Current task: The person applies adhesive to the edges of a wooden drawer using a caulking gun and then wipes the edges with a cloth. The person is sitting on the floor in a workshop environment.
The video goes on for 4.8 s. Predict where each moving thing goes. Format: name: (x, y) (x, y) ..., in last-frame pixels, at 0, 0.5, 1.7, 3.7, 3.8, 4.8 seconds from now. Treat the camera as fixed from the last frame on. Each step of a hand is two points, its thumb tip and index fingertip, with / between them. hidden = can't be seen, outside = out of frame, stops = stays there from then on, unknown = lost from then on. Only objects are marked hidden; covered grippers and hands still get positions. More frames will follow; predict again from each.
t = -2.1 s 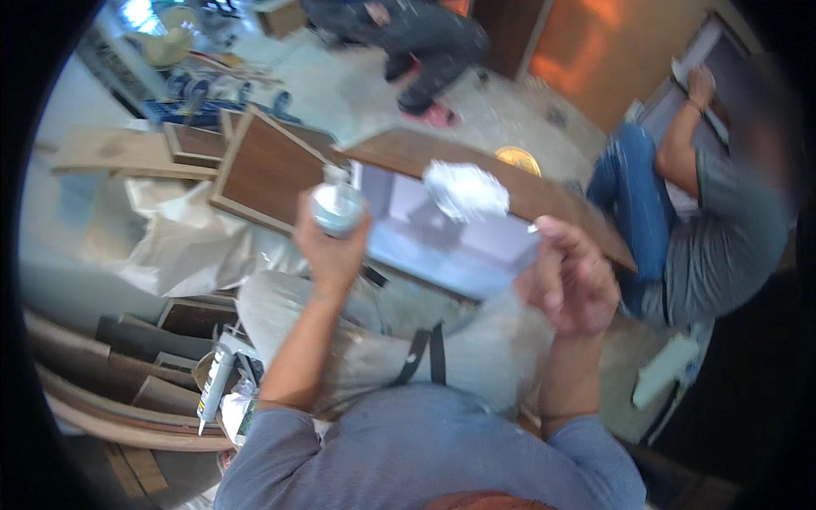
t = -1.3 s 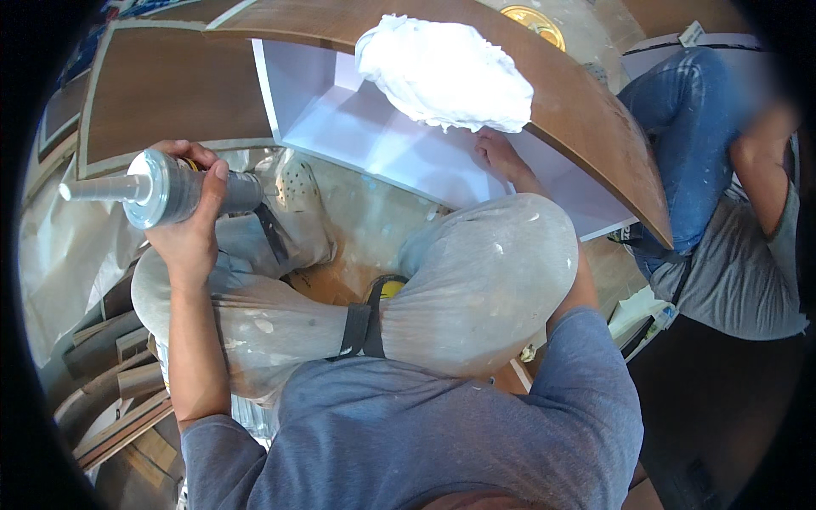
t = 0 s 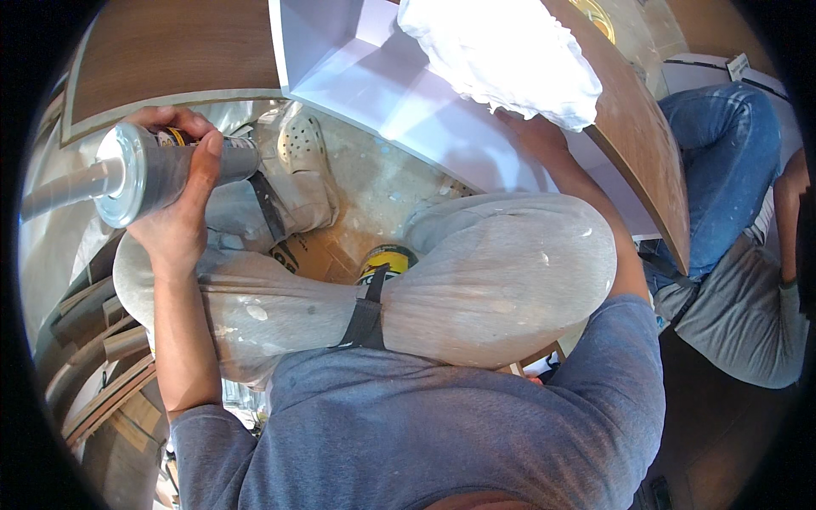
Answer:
grey caulking gun: (185, 168) (189, 167) (187, 169) (143, 182) stops
left hand: (218, 142)/(178, 107) (224, 144)/(183, 106) (217, 144)/(175, 113) (118, 160)/(96, 143) (117, 161)/(96, 144) (125, 149)/(98, 136)
right hand: (517, 117)/(511, 105) (507, 124)/(495, 108) (521, 128)/(524, 117) (506, 140)/(504, 146) (499, 136)/(497, 141) (451, 98)/(444, 103)

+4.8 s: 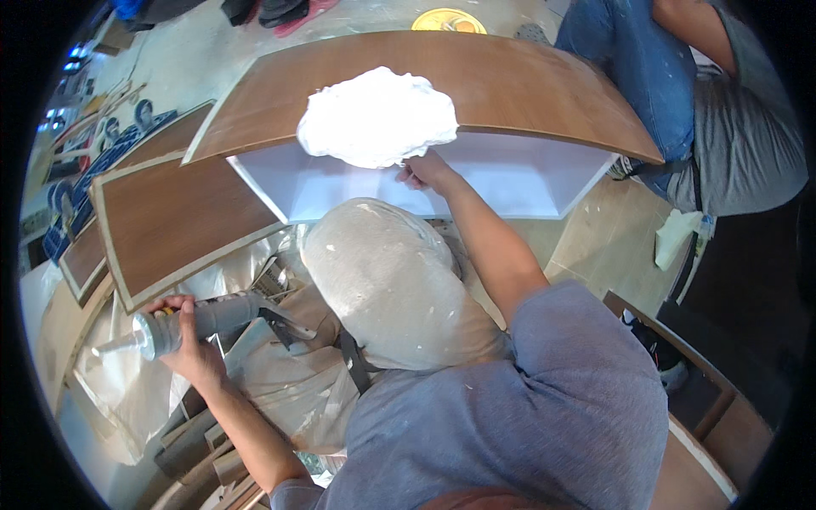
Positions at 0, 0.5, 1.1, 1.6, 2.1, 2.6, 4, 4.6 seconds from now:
grey caulking gun: (208, 319) (205, 317) (211, 319) (210, 320) (213, 320) (211, 316) (220, 313) (180, 448)
white cloth: (377, 117) (353, 124) (502, 183) (505, 152) (425, 147) (368, 146) (371, 109) (391, 116)
right hand: (407, 159)/(405, 165) (382, 120)/(371, 77) (515, 172)/(521, 158) (481, 143)/(511, 135) (400, 153)/(426, 133) (362, 161)/(345, 151) (380, 129)/(367, 111) (319, 397)/(303, 375)

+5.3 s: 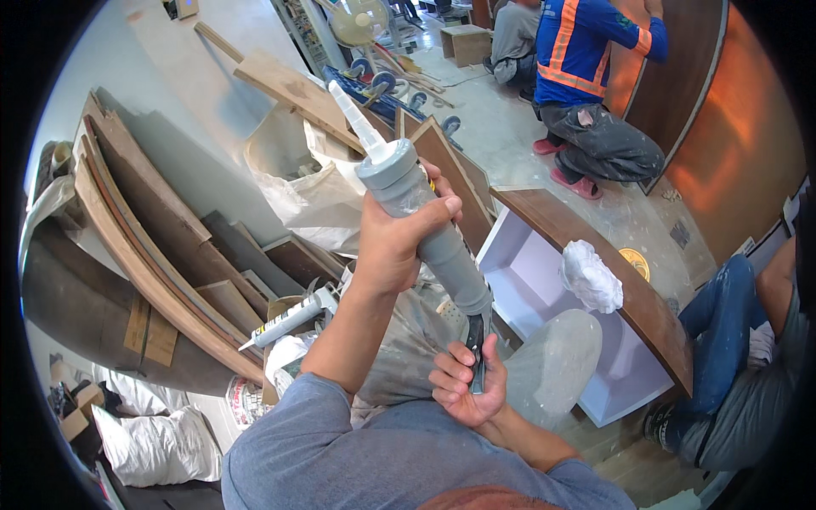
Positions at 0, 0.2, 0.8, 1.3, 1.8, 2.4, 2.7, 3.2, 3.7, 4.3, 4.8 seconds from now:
grey caulking gun: (436, 240) (445, 240) (463, 230) (485, 236) (480, 237) (445, 233) (419, 240) (387, 244) (389, 247) (395, 249) (387, 245)
left hand: (452, 205)/(433, 169) (463, 207)/(441, 170) (485, 207)/(463, 175) (501, 233)/(485, 207) (500, 245)/(491, 215) (467, 224)/(454, 205) (419, 207)/(411, 189) (381, 203)/(376, 195) (384, 207)/(380, 199) (391, 210)/(386, 203) (384, 208)/(379, 202)
right hand: (496, 333)/(474, 364) (500, 334)/(479, 365) (518, 311)/(494, 320) (545, 333)/(536, 253) (580, 331)/(546, 262) (618, 377)/(608, 343) (604, 377)/(610, 371) (608, 382)/(606, 369) (615, 369)/(617, 365) (629, 354)/(630, 349) (656, 349)/(665, 323)

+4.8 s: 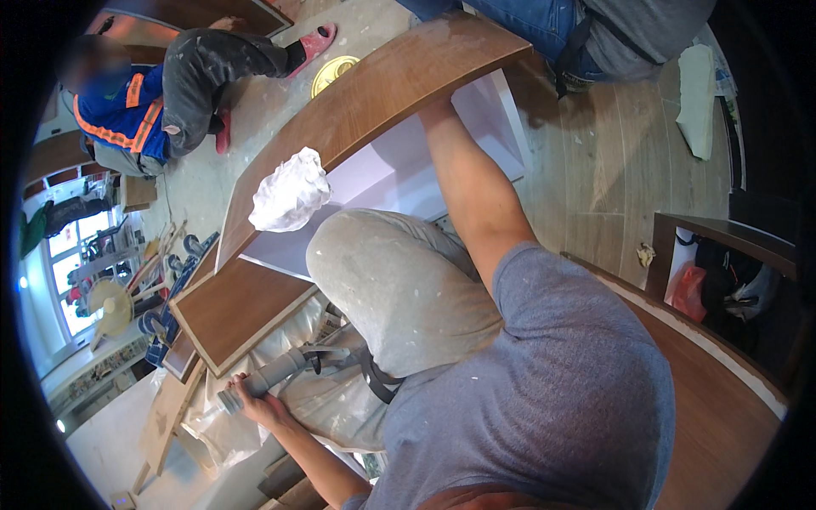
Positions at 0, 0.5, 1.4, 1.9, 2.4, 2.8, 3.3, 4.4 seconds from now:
grey caulking gun: (269, 376) (272, 378) (282, 379) (262, 394) (236, 458) (234, 450) (229, 433) (239, 379)
left hand: (236, 380)/(233, 381) (233, 392)/(232, 384) (241, 400)/(239, 388) (227, 430)/(221, 416) unknown
right hand: (458, 59)/(425, 40) (458, 113)/(468, 84) (470, 75)/(461, 45) (401, 218)/(383, 196) (282, 422)/(278, 455) (291, 388)/(286, 427) (290, 367)/(285, 410) (239, 472)/(210, 417)

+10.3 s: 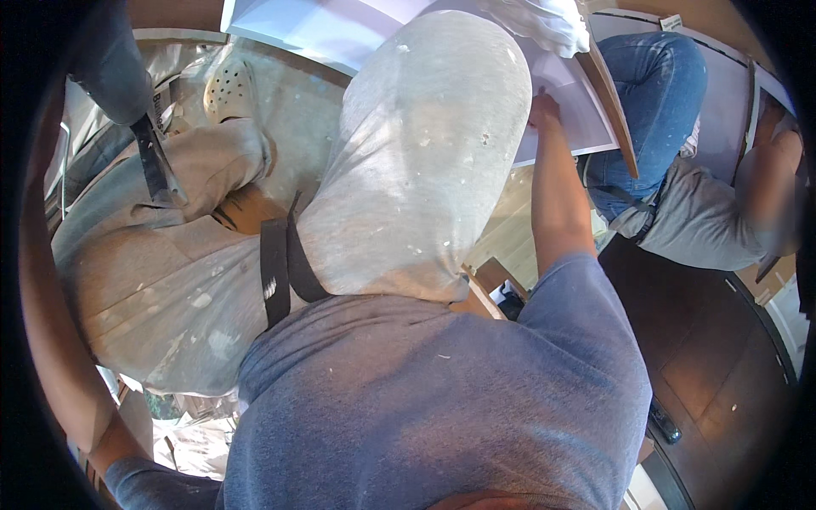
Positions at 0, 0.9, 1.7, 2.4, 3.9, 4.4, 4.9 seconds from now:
grey caulking gun: hidden hidden (130, 33) (145, 36) hidden (81, 93) (108, 65)
white cloth: (542, 20) (542, 20) outside outside hidden (547, 108) (564, 80)
right hand: (531, 101)/(550, 87) (493, 116)/(507, 104) (562, 23)/outside outside unknown

